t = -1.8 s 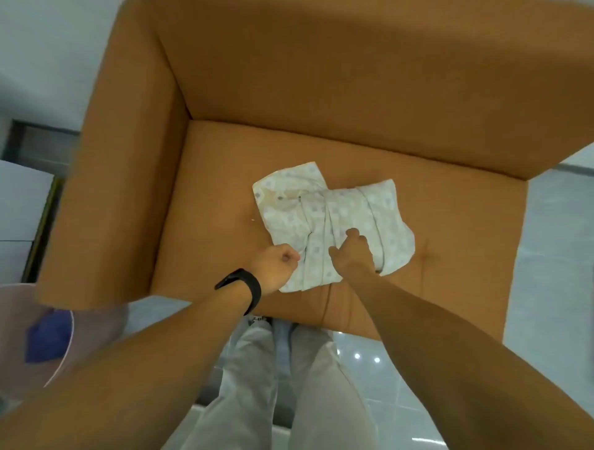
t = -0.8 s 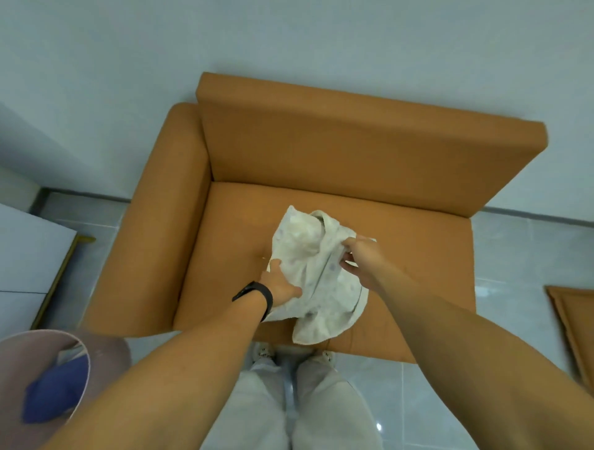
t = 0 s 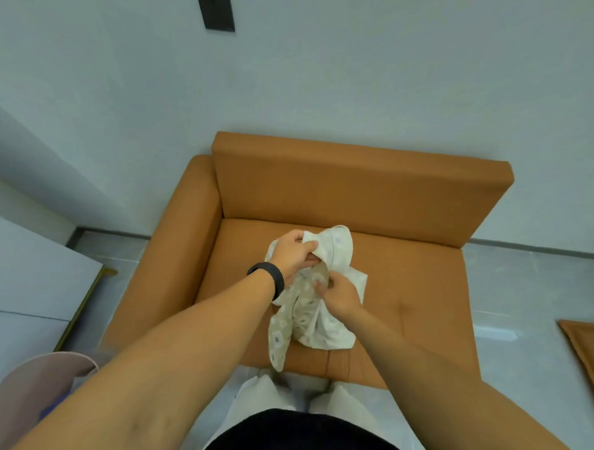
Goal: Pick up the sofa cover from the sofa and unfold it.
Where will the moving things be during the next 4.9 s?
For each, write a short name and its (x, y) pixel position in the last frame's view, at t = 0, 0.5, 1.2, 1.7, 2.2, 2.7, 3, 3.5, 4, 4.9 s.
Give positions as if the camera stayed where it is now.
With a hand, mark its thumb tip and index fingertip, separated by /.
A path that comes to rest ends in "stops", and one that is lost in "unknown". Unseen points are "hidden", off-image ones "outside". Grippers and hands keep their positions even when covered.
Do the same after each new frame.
beige diamond-patterned sofa cover: (312, 299) (342, 297) (365, 257) (351, 207) (349, 217) (356, 193) (354, 214) (336, 210) (365, 209) (354, 238)
left hand: (313, 245)/(315, 245) (339, 247)/(337, 237) (364, 98)/(350, 88) (288, 71)/(315, 59) (230, 95)/(237, 97) outside (288, 63)/(307, 54) (271, 98)/(298, 85) (252, 70)/(263, 77) (334, 92)/(336, 89)
right hand: (314, 283)/(315, 286) (359, 229)/(358, 242) (438, 157)/(429, 157) (512, 38)/(487, 15) (494, 128)/(474, 126) (507, 105)/(492, 117) (386, 99)/(413, 52) (434, 49)/(419, 31) (566, 40)/(563, 12) (474, 35)/(443, 25)

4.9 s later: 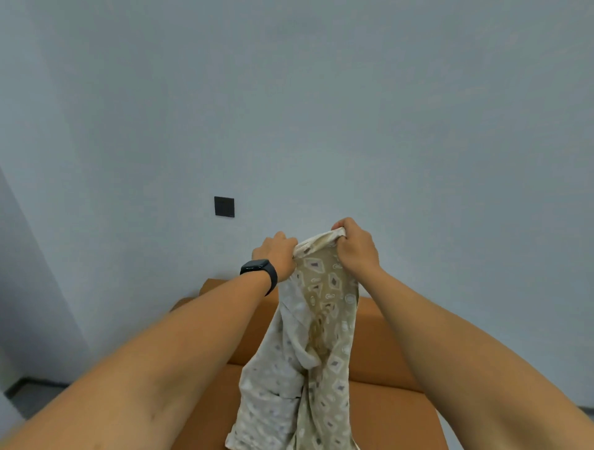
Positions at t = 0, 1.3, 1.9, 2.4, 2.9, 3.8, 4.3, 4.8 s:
beige diamond-patterned sofa cover: (306, 353) (303, 332) (283, 363) (287, 349) (302, 308) (303, 316) (304, 335) (316, 313)
left hand: (288, 256)/(289, 255) (234, 254)/(236, 258) (271, 263)/(262, 264) (285, 245)/(286, 254) (278, 239)/(284, 236) (286, 233)/(293, 235) (286, 263)/(284, 265) (268, 232)/(265, 231)
right hand: (346, 237)/(333, 232) (386, 230)/(381, 223) (310, 267)/(302, 266) (316, 243)/(314, 244) (356, 196)/(345, 196) (372, 199)/(364, 196) (388, 254)/(386, 257) (395, 211)/(390, 212)

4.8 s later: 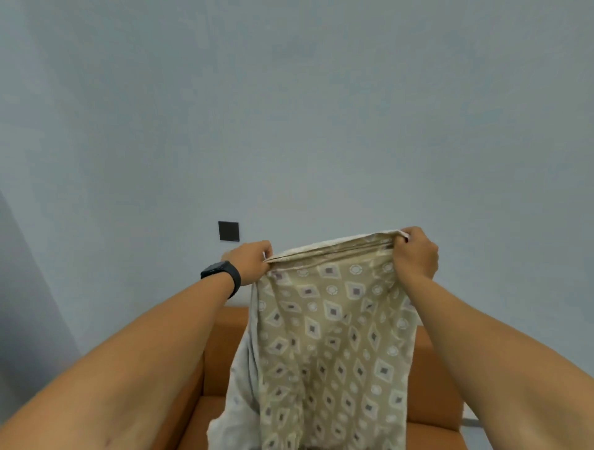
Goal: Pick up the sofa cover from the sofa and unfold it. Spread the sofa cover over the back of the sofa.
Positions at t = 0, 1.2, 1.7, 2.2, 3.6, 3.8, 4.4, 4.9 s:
beige diamond-patterned sofa cover: (323, 353) (308, 440) (314, 392) (314, 373) (257, 411) (226, 385) (197, 369) (241, 369)
left hand: (268, 262)/(265, 262) (311, 307)/(312, 304) (228, 278)/(235, 286) (244, 258)/(247, 258) (186, 310)/(193, 308) (156, 272)/(159, 271) (134, 287)/(138, 295) (193, 325)/(199, 325)
right hand: (406, 235)/(400, 236) (315, 321)/(309, 313) (381, 272)/(370, 262) (365, 265)/(360, 269) (302, 341)/(297, 338) (284, 308)/(281, 309) (254, 284)/(255, 284) (278, 315)/(281, 317)

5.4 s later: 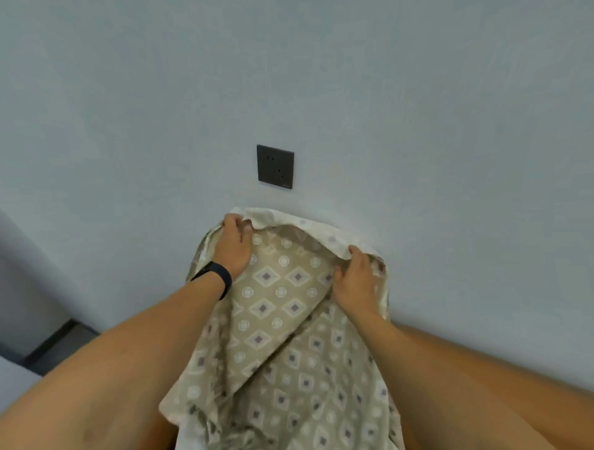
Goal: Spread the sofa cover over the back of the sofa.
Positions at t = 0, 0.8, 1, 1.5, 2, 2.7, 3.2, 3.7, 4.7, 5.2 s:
beige diamond-patterned sofa cover: (288, 348) (278, 351) (275, 356) (285, 376) (302, 395) (330, 390) (348, 410) (364, 416) (375, 402) (360, 391)
left hand: (249, 225)/(243, 221) (274, 274)/(258, 287) (272, 275)/(263, 283) (308, 319)/(312, 294) (316, 340)/(317, 294) (317, 345)/(319, 293) (370, 375)/(388, 321) (380, 370)/(395, 322) stops
right hand: (340, 269)/(352, 248) (304, 291)/(314, 297) (307, 289)/(314, 295) (337, 313)/(341, 307) (378, 368)/(376, 377) (438, 339)/(450, 335) (413, 342)/(416, 332) (485, 429)/(480, 433) (486, 348)/(485, 359) (487, 354)/(488, 359)

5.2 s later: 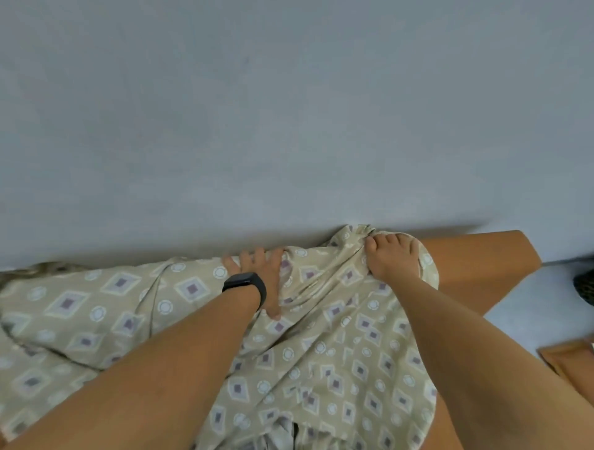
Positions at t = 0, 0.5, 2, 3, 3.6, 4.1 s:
beige diamond-patterned sofa cover: (260, 348) (272, 347) (338, 377) (412, 353) (420, 330) (444, 331)
left hand: (278, 317)/(277, 247) (274, 312)/(276, 245) (429, 367)/(401, 348) (510, 282)/(493, 291) (475, 262)/(475, 257) (451, 264)/(432, 243)
right hand: (374, 241)/(375, 241) (375, 238)/(372, 241) (448, 298)/(443, 300) (503, 263)/(495, 267) (524, 239)/(522, 225) (548, 237)/(542, 237)

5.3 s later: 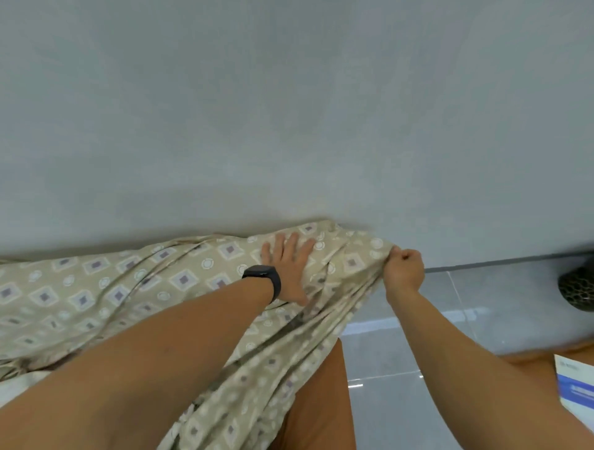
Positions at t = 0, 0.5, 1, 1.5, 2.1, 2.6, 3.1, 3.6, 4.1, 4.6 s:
beige diamond-patterned sofa cover: (237, 339) (234, 349) (179, 348) (151, 325) (153, 355) (44, 366) outside outside outside (34, 348)
left hand: (304, 301)/(312, 239) (297, 291)/(314, 236) (211, 267)/(199, 255) (246, 278)/(257, 276) (130, 284)/(137, 271) outside outside outside outside outside
right hand: (400, 247)/(398, 255) (340, 252)/(347, 237) (291, 249)/(292, 251) (339, 245)/(335, 246) (220, 273)/(233, 242) (43, 315)/(59, 279) outside outside outside (6, 378)/(16, 347)

